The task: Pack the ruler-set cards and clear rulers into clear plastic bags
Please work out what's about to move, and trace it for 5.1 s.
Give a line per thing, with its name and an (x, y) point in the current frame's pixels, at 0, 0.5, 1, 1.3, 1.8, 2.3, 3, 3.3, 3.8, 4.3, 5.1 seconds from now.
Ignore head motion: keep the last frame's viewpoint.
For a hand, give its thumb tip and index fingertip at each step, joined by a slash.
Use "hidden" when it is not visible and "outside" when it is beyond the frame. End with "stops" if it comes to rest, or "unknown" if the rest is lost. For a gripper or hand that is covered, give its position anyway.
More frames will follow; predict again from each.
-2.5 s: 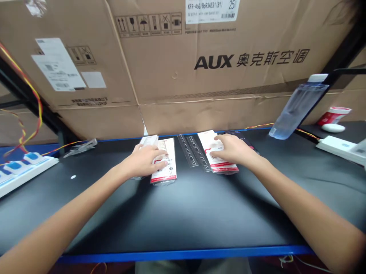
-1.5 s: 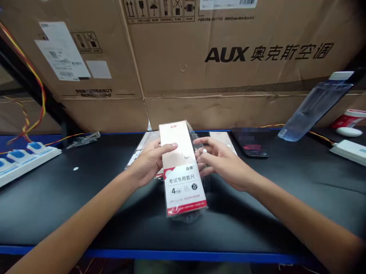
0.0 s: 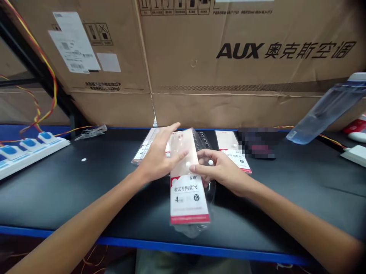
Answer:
red and white ruler-set packet: (188, 179) (191, 192) (193, 195) (193, 199) (192, 206) (193, 205) (190, 204) (188, 204) (187, 205) (187, 193) (192, 192)
clear stencil ruler: (205, 143) (205, 143) (205, 143) (205, 143) (207, 149) (212, 150) (213, 154) (213, 153) (216, 151) (208, 146) (199, 161)
left hand: (187, 153)/(181, 131) (200, 177)/(193, 174) (203, 198)/(195, 185) (202, 201)/(198, 190) (201, 223)/(201, 192) (202, 221)/(201, 193) (201, 220)/(197, 193) (199, 223)/(194, 194) (198, 223)/(193, 195) (203, 205)/(195, 183) (205, 202)/(200, 181)
right hand: (189, 171)/(193, 165) (191, 170)/(192, 165) (196, 164)/(193, 159) (208, 151)/(209, 147) (212, 157)/(216, 156) (220, 157)/(220, 157) (213, 160)/(220, 155) (214, 158)/(220, 155) (214, 153)/(214, 150) (214, 143)/(219, 141) (206, 161)/(203, 154)

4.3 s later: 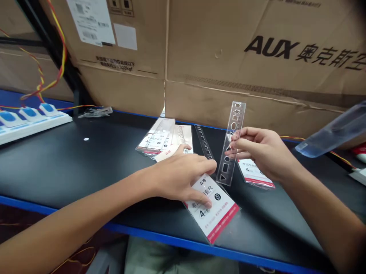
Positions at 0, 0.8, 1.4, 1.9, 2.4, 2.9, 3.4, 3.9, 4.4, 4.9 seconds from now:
red and white ruler-set packet: (197, 189) (202, 189) (200, 189) (206, 176) (216, 153) (219, 155) (218, 158) (216, 162) (218, 157) (218, 158)
clear stencil ruler: (232, 143) (222, 159) (219, 169) (226, 160) (234, 130) (231, 132) (232, 136) (225, 147) (221, 151) (220, 160)
left hand: (214, 204)/(207, 180) (216, 200)/(212, 178) (213, 199)/(210, 177) (211, 171)/(204, 144) (195, 132)/(192, 127) (198, 127)/(194, 132) (195, 135)/(190, 140) (193, 144)/(192, 142) (201, 144)/(199, 138) (199, 139)/(200, 139)
right hand: (232, 141)/(238, 140) (219, 160)/(216, 151) (211, 171)/(212, 172) (220, 165)/(216, 163) (235, 151)/(233, 146) (240, 151)/(236, 146) (242, 149)/(239, 148) (239, 155)/(236, 154) (241, 152)/(237, 149) (242, 151)/(239, 150)

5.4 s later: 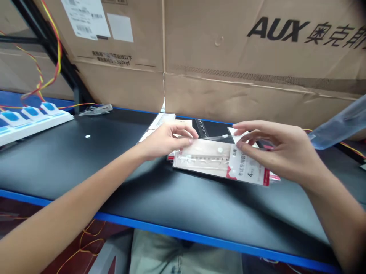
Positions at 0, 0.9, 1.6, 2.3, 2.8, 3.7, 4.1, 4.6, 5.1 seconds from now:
red and white ruler-set packet: (220, 161) (201, 172) (201, 173) (201, 172) (202, 176) (197, 125) (181, 136) stops
clear stencil ruler: (213, 160) (195, 171) (197, 172) (197, 171) (198, 173) (195, 119) (178, 131) stops
clear stencil ruler: (203, 134) (203, 134) (203, 134) (203, 134) (203, 134) (203, 134) (203, 134) (203, 134) (223, 180)
left hand: (192, 143)/(196, 141) (191, 157)/(201, 160) (203, 166)/(194, 167) (208, 181)/(197, 170) (209, 190)/(209, 164) (193, 141)/(185, 124) (177, 140)/(173, 116) (173, 140)/(175, 125) (208, 173)/(211, 171)
right hand: (239, 147)/(234, 133) (234, 169)/(227, 169) (233, 171)/(223, 168) (233, 171)/(224, 169) (231, 174)/(225, 171) (214, 145)/(211, 143) (235, 148)/(231, 140) (232, 148)/(225, 140) (216, 168)/(207, 159)

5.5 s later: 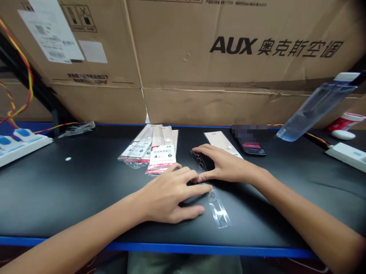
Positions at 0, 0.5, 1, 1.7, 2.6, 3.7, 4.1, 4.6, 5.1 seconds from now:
red and white ruler-set packet: (226, 151) (226, 151) (226, 151) (212, 164) (198, 174) (196, 180) (196, 179) (192, 181) (204, 191)
clear stencil ruler: (210, 188) (204, 190) (203, 159) (228, 151) (227, 155) (228, 171) (237, 176) (240, 182) (226, 183)
left hand: (204, 213)/(210, 192) (205, 235)/(206, 208) (203, 202)/(205, 184) (220, 186)/(212, 178) (208, 187)/(209, 167) (204, 184)/(204, 171) (203, 177)/(202, 170) (199, 179)/(199, 175) (212, 185)/(214, 177)
right hand: (198, 180)/(192, 151) (194, 163)/(198, 154) (201, 148)/(201, 141) (218, 156)/(217, 147) (214, 161)/(211, 150) (210, 163)/(209, 160) (213, 162)/(205, 148) (202, 155)/(196, 157) (205, 162)/(195, 161)

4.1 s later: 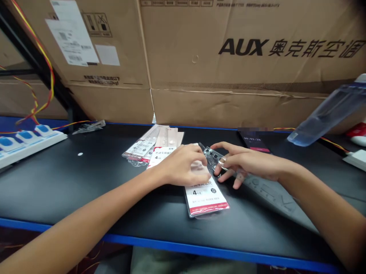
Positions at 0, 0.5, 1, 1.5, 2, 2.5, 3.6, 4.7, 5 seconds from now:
red and white ruler-set packet: (201, 180) (197, 182) (209, 192) (208, 193) (211, 192) (212, 166) (212, 177) (209, 182) (210, 182)
clear stencil ruler: (243, 179) (245, 185) (231, 186) (224, 188) (222, 185) (215, 168) (211, 182) (207, 189) (208, 190)
left hand: (208, 178)/(207, 171) (203, 179)/(203, 175) (217, 186)/(219, 179) (217, 187)/(223, 177) (216, 184)/(211, 182) (221, 169)/(212, 163) (206, 161)/(208, 149) (203, 161)/(205, 162) (203, 160)/(205, 161)
right hand: (219, 163)/(211, 149) (207, 156)/(201, 158) (210, 163)/(200, 161) (212, 167)/(202, 160) (214, 156)/(210, 152) (217, 149)/(216, 143) (212, 154)/(208, 154) (207, 167)/(206, 169) (209, 169)/(207, 173)

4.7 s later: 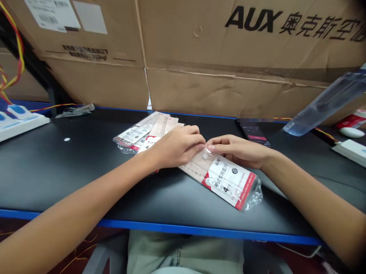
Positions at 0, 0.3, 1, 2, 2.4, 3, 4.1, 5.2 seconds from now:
red and white ruler-set packet: (156, 137) (156, 137) (156, 137) (156, 137) (156, 137) (156, 137) (206, 169) (218, 154)
red and white ruler-set packet: (208, 167) (208, 168) (213, 166) (209, 163) (209, 151) (210, 140) (206, 149) (207, 140)
clear stencil ruler: (207, 174) (207, 175) (212, 173) (208, 170) (206, 155) (204, 142) (202, 151) (199, 138)
red and white ruler-set packet: (138, 131) (138, 131) (138, 131) (138, 131) (138, 131) (144, 136) (180, 153) (195, 155)
red and white ruler-set packet: (174, 134) (174, 134) (174, 134) (174, 134) (174, 134) (174, 134) (209, 175) (219, 167)
left hand: (203, 146)/(204, 147) (203, 146)/(205, 147) (202, 157)/(210, 148) (203, 151)/(205, 131) (195, 132)/(188, 109) (156, 124)/(145, 127) (185, 136)/(177, 128) (212, 137)/(204, 132)
right hand: (208, 152)/(206, 155) (210, 154)/(207, 158) (211, 157)/(210, 159) (208, 156)/(219, 160) (209, 143)/(212, 147) (211, 132)/(211, 136) (205, 145)/(211, 128) (209, 135)/(214, 121)

